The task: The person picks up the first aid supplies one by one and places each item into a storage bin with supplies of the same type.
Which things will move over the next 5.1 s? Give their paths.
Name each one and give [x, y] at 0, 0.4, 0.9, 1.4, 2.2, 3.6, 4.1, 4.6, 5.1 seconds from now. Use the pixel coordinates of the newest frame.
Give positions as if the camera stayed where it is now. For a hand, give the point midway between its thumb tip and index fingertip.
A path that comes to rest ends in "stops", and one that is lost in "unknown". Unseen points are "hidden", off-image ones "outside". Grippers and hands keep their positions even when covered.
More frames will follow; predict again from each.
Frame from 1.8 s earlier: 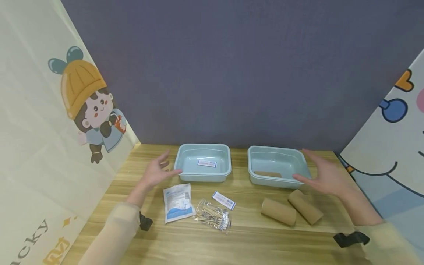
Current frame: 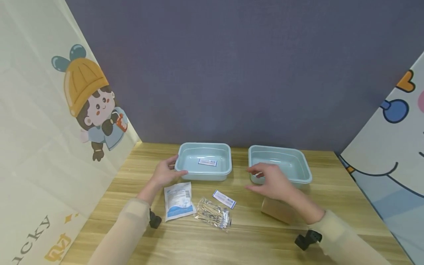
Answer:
small wrapped adhesive bandage: [224, 199] [224, 199] [224, 199] [224, 199] [224, 199] [225, 197] [226, 192] stops
right hand: [248, 181] [242, 186] [235, 193] [230, 199] [227, 203] [230, 201] [230, 196] stops

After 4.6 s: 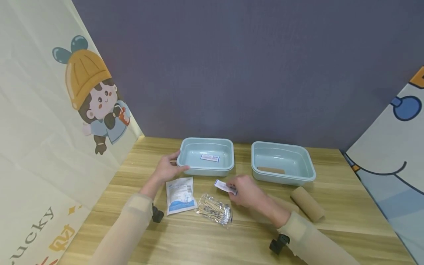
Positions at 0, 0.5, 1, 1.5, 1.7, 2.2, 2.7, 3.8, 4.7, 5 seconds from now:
small wrapped adhesive bandage: [226, 188] [225, 187] [226, 185] [225, 182] [224, 181] [220, 177] [216, 172] [213, 151] [214, 145] [214, 145]
right hand: [230, 191] [230, 191] [230, 189] [229, 186] [228, 184] [225, 181] [221, 175] [217, 153] [218, 147] [218, 147]

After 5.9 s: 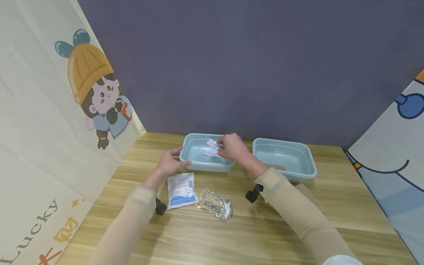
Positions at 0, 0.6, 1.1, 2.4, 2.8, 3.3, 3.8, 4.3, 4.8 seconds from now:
small wrapped adhesive bandage: [216, 145] [216, 147] [216, 149] [218, 157] stops
right hand: [220, 147] [221, 148] [221, 150] [219, 149] [219, 149] [219, 149] [220, 150] [220, 158] [223, 176]

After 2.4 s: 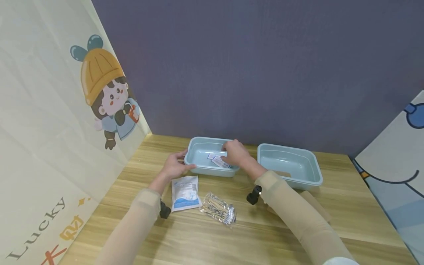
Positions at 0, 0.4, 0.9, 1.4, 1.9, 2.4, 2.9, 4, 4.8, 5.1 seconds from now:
right hand: [223, 154] [223, 154] [223, 154] [224, 155] [224, 163] [226, 181] [222, 194] [218, 213] [217, 214] [219, 211]

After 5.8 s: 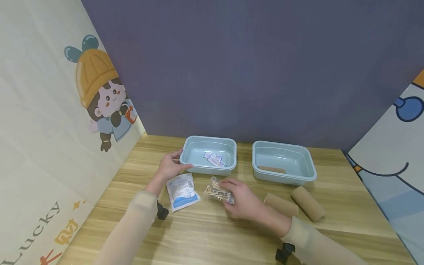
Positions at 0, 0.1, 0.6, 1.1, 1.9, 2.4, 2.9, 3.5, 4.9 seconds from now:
clear bag of cotton swabs: [219, 191] [219, 189] [220, 172] [215, 157] [215, 144] [215, 143] [212, 148] [211, 151] [210, 157]
left hand: [188, 157] [188, 157] [188, 157] [189, 157] [194, 151] [195, 151] [192, 154] stops
right hand: [223, 194] [223, 192] [223, 173] [218, 158] [216, 144] [217, 142] [214, 146] [212, 151] [197, 155]

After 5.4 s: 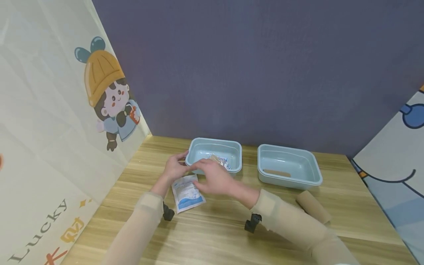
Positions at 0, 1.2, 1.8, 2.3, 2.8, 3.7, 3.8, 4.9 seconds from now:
white and blue medical pouch: [187, 193] [185, 194] [182, 193] [186, 193] [186, 191] [192, 193] [195, 192] [218, 177]
right hand: [191, 176] [180, 195] [177, 194] [182, 197] [185, 195] [192, 198] [196, 197] [217, 182]

